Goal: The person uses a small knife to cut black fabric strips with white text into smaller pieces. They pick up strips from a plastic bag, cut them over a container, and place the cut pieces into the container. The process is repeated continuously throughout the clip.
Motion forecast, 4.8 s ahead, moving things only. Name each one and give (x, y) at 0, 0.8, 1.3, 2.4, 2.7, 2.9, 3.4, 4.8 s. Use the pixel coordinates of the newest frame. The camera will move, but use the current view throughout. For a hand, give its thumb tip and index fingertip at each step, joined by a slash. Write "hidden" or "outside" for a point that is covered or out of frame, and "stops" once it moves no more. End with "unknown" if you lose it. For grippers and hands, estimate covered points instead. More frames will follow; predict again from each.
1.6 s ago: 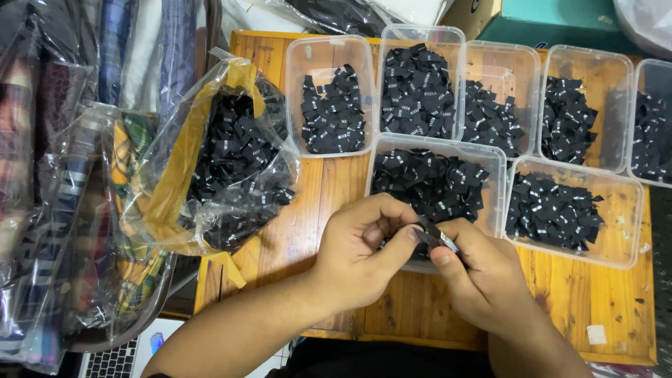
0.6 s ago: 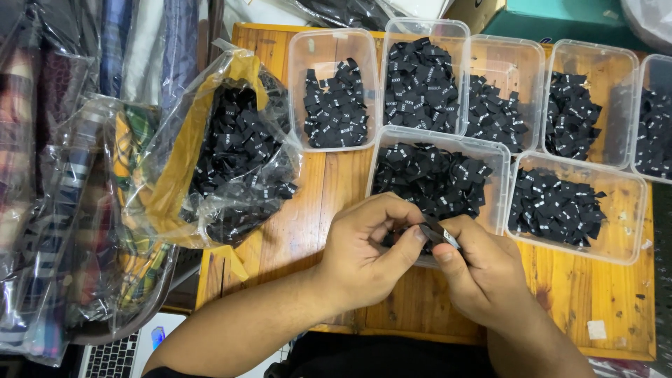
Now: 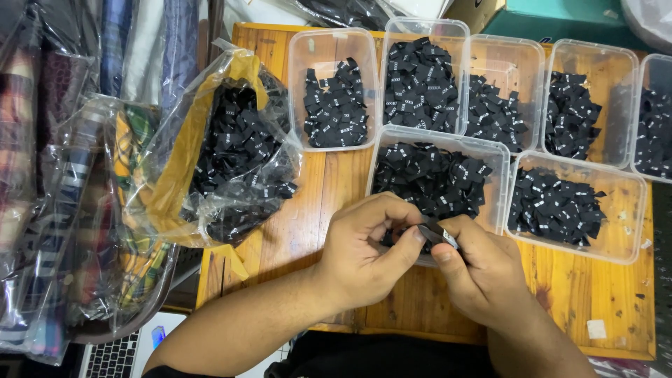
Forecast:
small black thread snips: (444, 236) (445, 238) (444, 239) (477, 219) (484, 226) (477, 234) (492, 224) (487, 223)
black fabric size label: (424, 231) (425, 232) (423, 233) (429, 226) (434, 239) (436, 247) (444, 231) (438, 227)
left hand: (421, 229)/(420, 231) (422, 231)/(422, 231) (421, 231)/(419, 234) (425, 226)/(429, 223) (412, 230)/(436, 253) (433, 259)/(442, 269) (421, 235)/(442, 218) (433, 238)/(436, 209)
right hand: (438, 249)/(430, 241) (440, 250)/(435, 244) (440, 250)/(435, 244) (479, 233)/(460, 240) (489, 246)/(455, 237) (465, 249)/(436, 237) (455, 234)/(452, 233) (452, 228)/(450, 239)

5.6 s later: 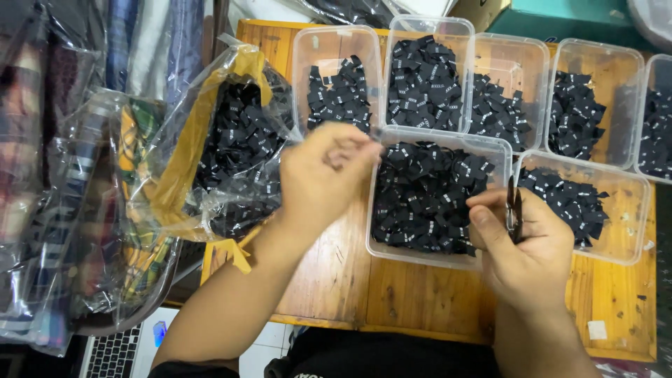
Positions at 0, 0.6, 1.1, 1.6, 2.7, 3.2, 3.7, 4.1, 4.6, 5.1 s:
small black thread snips: (513, 212) (553, 204) (426, 202) (455, 187) (470, 193) (495, 184) (487, 197) (483, 196) (418, 215) (450, 209)
black fabric size label: hidden hidden hidden hidden (420, 194) (400, 181) hidden hidden hidden hidden
left hand: (379, 150)/(372, 140) (350, 127)/(359, 116) (355, 142)/(365, 138) (360, 150)/(368, 137) (420, 202)/(415, 198) (402, 184)/(404, 198) (354, 134)/(356, 140) (336, 126)/(341, 114) (370, 152)/(382, 143) (379, 155)/(388, 152)
right hand: (478, 209)/(473, 205) (523, 200)/(506, 200) (426, 214)/(430, 194) (426, 199)/(428, 201) (428, 201)/(456, 232) (458, 190)/(444, 187) (454, 188)/(448, 180) (457, 187)/(450, 178) (437, 221)/(404, 205) (422, 208)/(410, 198)

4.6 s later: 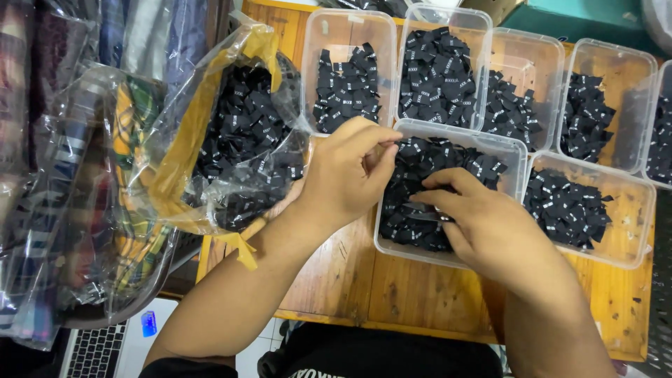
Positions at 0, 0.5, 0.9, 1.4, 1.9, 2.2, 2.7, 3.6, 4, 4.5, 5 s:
small black thread snips: (430, 213) (467, 208) (505, 197) (499, 198) (482, 201) (438, 198) (439, 203) (480, 255) (500, 239) (482, 212) (525, 197)
black fabric size label: hidden hidden (446, 193) (441, 199) (431, 191) (416, 163) (408, 158) (437, 198) (429, 191) (433, 193) hidden
black fabric size label: hidden hidden hidden hidden hidden hidden hidden hidden (445, 203) (453, 195) (460, 187)
left hand: (388, 145)/(401, 137) (399, 150)/(410, 146) (435, 214)/(443, 183) (436, 206)/(444, 194) (425, 187)/(429, 185) (412, 171)/(415, 162) (395, 155)/(408, 154) (433, 200)/(437, 193) (424, 195)/(428, 188) (430, 198)/(433, 186) (349, 112)/(351, 77)
right hand: (450, 220)/(415, 201) (438, 206)/(425, 196) (450, 208)/(458, 185) (447, 206)/(452, 197) (438, 207)/(441, 187) (433, 212)/(434, 207) (431, 211)/(427, 193) (461, 251)/(458, 224) (452, 214)/(469, 214) (437, 217)/(449, 188) (462, 201)/(478, 183)

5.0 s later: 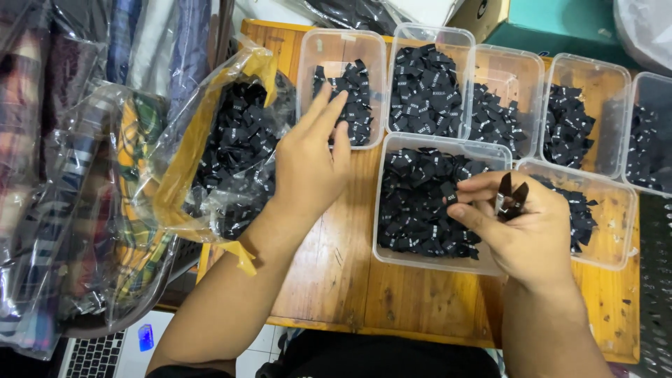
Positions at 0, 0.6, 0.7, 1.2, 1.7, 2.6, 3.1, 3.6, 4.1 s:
small black thread snips: (509, 202) (475, 218) (486, 215) (476, 215) (483, 205) (443, 213) (430, 216) stops
black fabric size label: (448, 193) (425, 202) (430, 207) (433, 233) (426, 221) (419, 199) (413, 204) stops
left hand: (342, 124)/(344, 92) (418, 204)/(420, 201) (421, 213)/(419, 210) (431, 232)/(424, 240) (408, 197)/(432, 214) (416, 203)/(418, 203) (411, 205)/(410, 210) stops
right hand: (451, 206)/(466, 189) (426, 218)/(440, 200) (446, 208)/(442, 202) (444, 225)/(437, 223) (445, 208)/(446, 214) (449, 224)/(434, 236) (435, 223)/(421, 235) (433, 226)/(436, 246) (432, 227)/(436, 247)

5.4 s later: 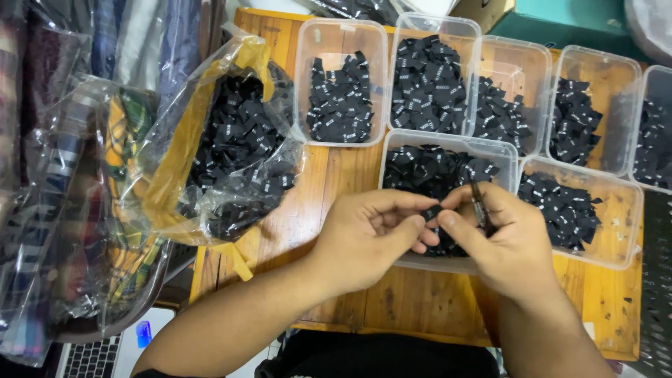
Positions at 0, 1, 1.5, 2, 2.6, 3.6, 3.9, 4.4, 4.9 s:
small black thread snips: (481, 210) (591, 143) (580, 172) (581, 178) (588, 178) (544, 204) (542, 205) outside outside
black fabric size label: hidden hidden hidden hidden hidden (501, 203) (488, 207) (641, 149) hidden
left hand: (425, 223)/(439, 206) (430, 203)/(442, 197) (442, 190)/(451, 187) (485, 169)/(492, 165) (501, 183)/(497, 178) (487, 209)/(504, 201) (491, 214)/(501, 189) (505, 189)/(512, 189) (492, 173)/(494, 174)
right hand: (444, 215)/(447, 209) (566, 130)/(557, 127) (560, 155)/(561, 140) (558, 161)/(559, 148) (564, 162)/(562, 150) (505, 209)/(503, 207) (500, 211)/(500, 209) (660, 154)/(653, 161) outside

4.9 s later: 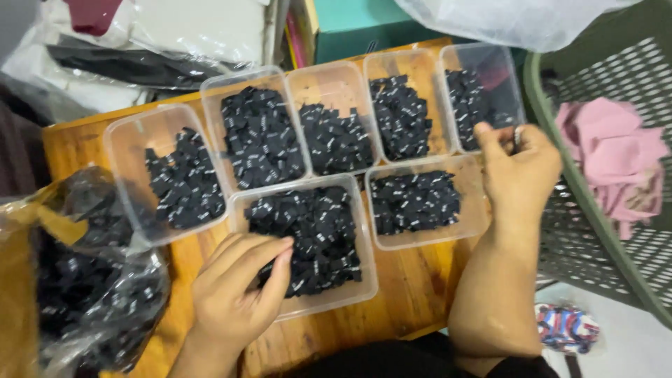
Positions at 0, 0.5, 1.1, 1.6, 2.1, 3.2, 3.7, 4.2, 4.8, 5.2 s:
small black thread snips: (517, 141) (438, 176) (420, 195) (379, 234) (384, 227) (451, 149) (380, 206) (372, 231) (363, 231) (364, 227)
black fabric size label: hidden hidden hidden hidden hidden hidden hidden (321, 242) (325, 252) (328, 254)
left hand: (284, 249)/(289, 246) (272, 230)/(276, 228) (305, 230)/(307, 233) (324, 250)/(319, 233) (319, 245)/(325, 242) (303, 240)/(318, 225) (316, 245)/(320, 228) (323, 252)/(326, 245) (321, 268)/(327, 266) (323, 269)/(332, 266)
right hand: (483, 126)/(495, 146) (422, 167)/(407, 174) (404, 186)/(390, 181) (348, 239)/(342, 225) (359, 226)/(346, 219) (434, 145)/(427, 137) (356, 197)/(353, 186) (342, 238)/(334, 221) (345, 241)/(341, 243) (348, 241)/(336, 241)

